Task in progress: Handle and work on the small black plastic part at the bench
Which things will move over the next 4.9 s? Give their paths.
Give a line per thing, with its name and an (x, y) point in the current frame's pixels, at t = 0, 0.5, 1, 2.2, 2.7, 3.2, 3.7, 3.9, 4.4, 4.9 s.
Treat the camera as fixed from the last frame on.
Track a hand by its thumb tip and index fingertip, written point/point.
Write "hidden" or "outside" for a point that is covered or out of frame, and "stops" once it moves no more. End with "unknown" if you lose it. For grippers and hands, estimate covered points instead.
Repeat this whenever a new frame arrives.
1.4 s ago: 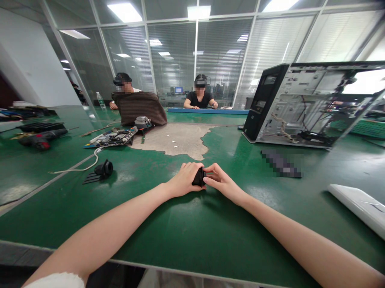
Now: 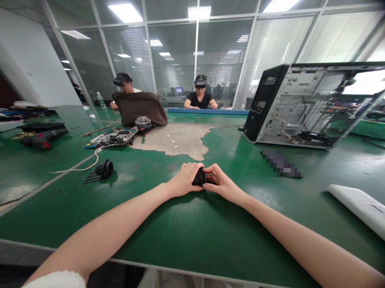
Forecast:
black plastic ring nut: (204, 176) (204, 175) (204, 175) (204, 174) (211, 172) (204, 175) stops
right hand: (204, 186)/(206, 175) (205, 179)/(203, 170) (204, 183)/(203, 173) (205, 181)/(206, 172) (209, 179)/(212, 170) (203, 178)/(202, 173) (204, 179)/(205, 174) (204, 176)/(204, 172) (204, 179)/(205, 175) (204, 181)/(205, 176)

